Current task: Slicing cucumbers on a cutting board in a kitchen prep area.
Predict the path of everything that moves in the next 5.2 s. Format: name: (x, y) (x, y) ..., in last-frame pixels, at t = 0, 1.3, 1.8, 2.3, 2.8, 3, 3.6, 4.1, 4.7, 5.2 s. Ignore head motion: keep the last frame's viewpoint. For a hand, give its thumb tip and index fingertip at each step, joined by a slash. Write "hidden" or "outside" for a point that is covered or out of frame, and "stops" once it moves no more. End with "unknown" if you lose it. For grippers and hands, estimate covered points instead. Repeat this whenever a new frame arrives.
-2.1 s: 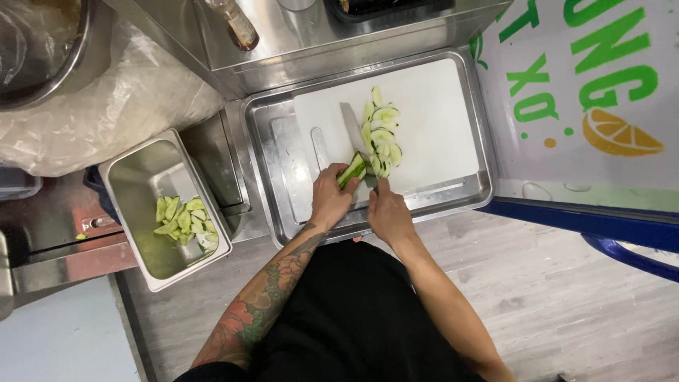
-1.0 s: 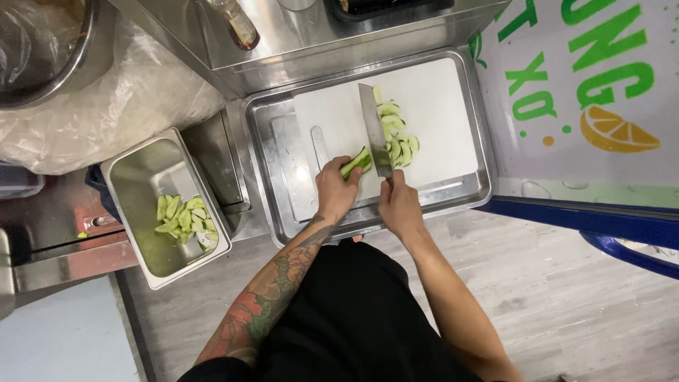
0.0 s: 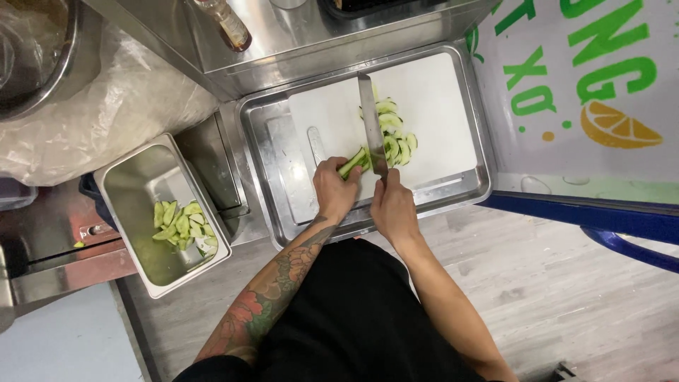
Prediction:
cleaver with wooden handle: (372, 125) (375, 123) (366, 124) (375, 118) (360, 125) (367, 121) (382, 118) (383, 156) (405, 157) (403, 179)
pile of cucumber slices: (393, 134) (393, 134) (393, 134) (393, 134) (393, 134) (393, 134) (393, 134) (390, 128) (381, 125) (391, 122)
left hand: (359, 166)/(346, 161) (363, 167)/(355, 156) (367, 163)/(355, 154) (368, 165)/(354, 159) (363, 162)/(352, 159) (362, 163)/(350, 161) (366, 156)/(351, 146) (397, 165)/(398, 150) (386, 158)/(362, 129) (405, 148)/(399, 128)
right hand: (378, 182)/(385, 178) (378, 181)/(384, 175) (375, 183)/(383, 179) (376, 180)/(382, 174) (371, 181)/(378, 176) (371, 180)/(377, 173) (398, 175)/(404, 160) (408, 201)/(415, 186) (428, 200)/(421, 201) (409, 210)/(402, 220)

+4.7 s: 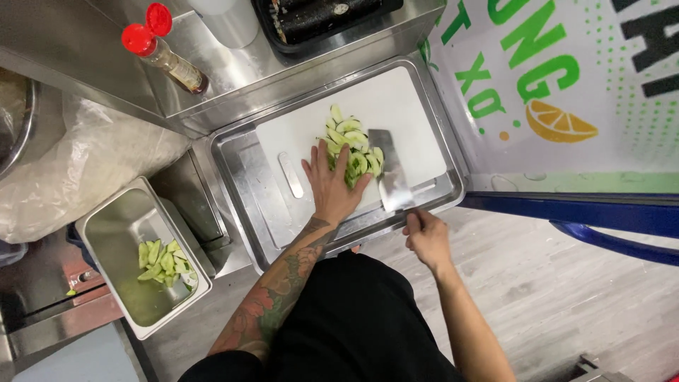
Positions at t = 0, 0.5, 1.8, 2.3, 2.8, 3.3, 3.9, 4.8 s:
cleaver with wooden handle: (390, 172) (379, 193) (106, 298) (298, 235) (403, 176) (353, 170) (295, 213) (146, 294)
pile of cucumber slices: (352, 149) (367, 143) (143, 277) (173, 297) stops
left hand: (369, 174)/(345, 146) (388, 164)/(381, 144) (178, 263)/(178, 250) (194, 217)/(194, 215) (378, 169)/(362, 131) (377, 190)/(343, 155) (325, 197)/(311, 180) (199, 252)/(183, 240)
right hand: (414, 214)/(408, 215) (395, 225)/(389, 235) (216, 308)/(218, 293) (367, 277)/(368, 264) (434, 217)/(433, 211) (395, 212)/(395, 200) (351, 250)/(349, 239) (266, 301)/(263, 276)

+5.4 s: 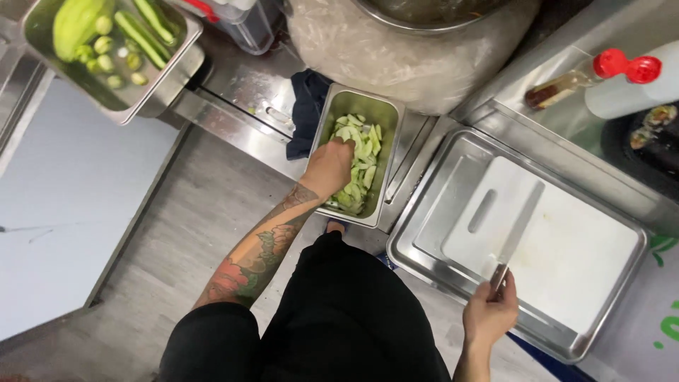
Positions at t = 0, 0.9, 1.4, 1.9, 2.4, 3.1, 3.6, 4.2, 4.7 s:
cleaver with wooden handle: (520, 225) (517, 246) (517, 246) (517, 246) (517, 246) (519, 196) (551, 180) (637, 160) (615, 155)
striped, partly peeled cucumber: (155, 18) (155, 18) (155, 18) (155, 18) (231, 41) outside (511, 149) (540, 169) (540, 169)
left hand: (341, 162)/(345, 153) (379, 142)/(380, 139) (348, 253)/(363, 240) unknown
right hand: (481, 280)/(500, 268) (472, 288)/(490, 281) (442, 275)/(459, 267) (410, 235)/(421, 228) (477, 303)/(494, 305) (495, 250)/(530, 253) (492, 220)/(495, 218) (508, 215)/(521, 211) (496, 210)/(513, 210)

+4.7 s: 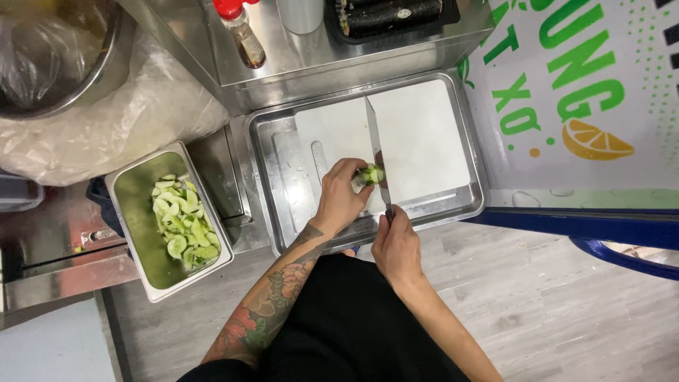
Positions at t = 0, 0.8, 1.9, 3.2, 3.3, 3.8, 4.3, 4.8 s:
cleaver with wooden handle: (378, 151) (376, 197) (402, 179) (396, 166) (396, 167) (383, 146) stops
striped, partly peeled cucumber: (370, 175) (389, 172) (370, 173) (365, 176) stops
left hand: (370, 187)/(365, 165) (382, 189)/(377, 152) (372, 188)/(359, 166) (360, 203)/(351, 177) (360, 205)/(351, 179) stops
right hand: (381, 217)/(393, 207) (379, 224)/(388, 224) (399, 225)/(405, 222) (396, 222)/(402, 215) (394, 219)/(400, 212) (387, 196)/(393, 196) (385, 199)/(392, 201) (384, 200)/(391, 202)

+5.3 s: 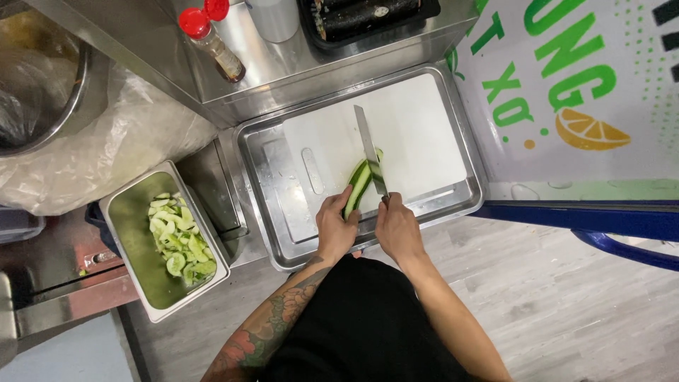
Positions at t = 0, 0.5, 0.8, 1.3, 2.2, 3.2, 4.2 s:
cleaver with wooden handle: (369, 150) (360, 156) (362, 153) (362, 152) (356, 157) stops
left hand: (355, 213)/(349, 186) (354, 213)/(349, 186) (356, 212)/(351, 185) (356, 210)/(351, 183) (356, 210)/(352, 183) (360, 204)/(352, 180) (363, 198)/(349, 183)

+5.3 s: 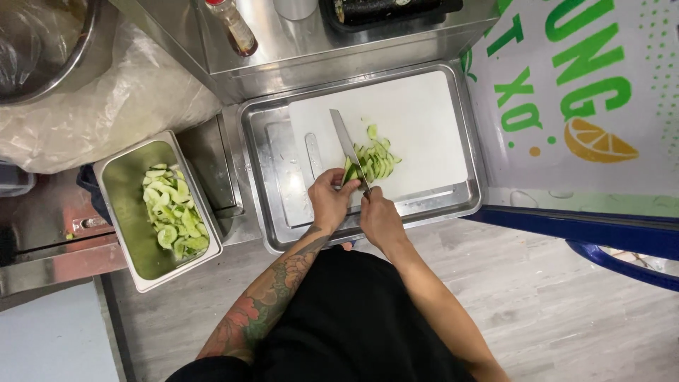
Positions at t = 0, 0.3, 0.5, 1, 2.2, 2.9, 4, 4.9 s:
cleaver with wooden handle: (347, 146) (348, 146) (348, 144) (353, 134) (346, 140) (368, 158) (386, 146) (407, 152)
striped, partly peeled cucumber: (350, 173) (352, 173) (353, 173) (351, 170) (347, 170) (370, 183) (335, 169) hidden
left hand: (360, 181)/(345, 172) (360, 182)/(346, 176) (356, 181)/(345, 175) (354, 178)/(344, 171) (351, 177)/(341, 174) (369, 189)/(361, 187) (344, 172)/(335, 160) outside
right hand: (365, 199)/(372, 198) (365, 198)/(373, 198) (365, 198)/(372, 200) (365, 193)/(372, 192) (363, 194)/(371, 195) (388, 214)/(391, 208) (405, 203)/(416, 184) (407, 212)/(424, 197)

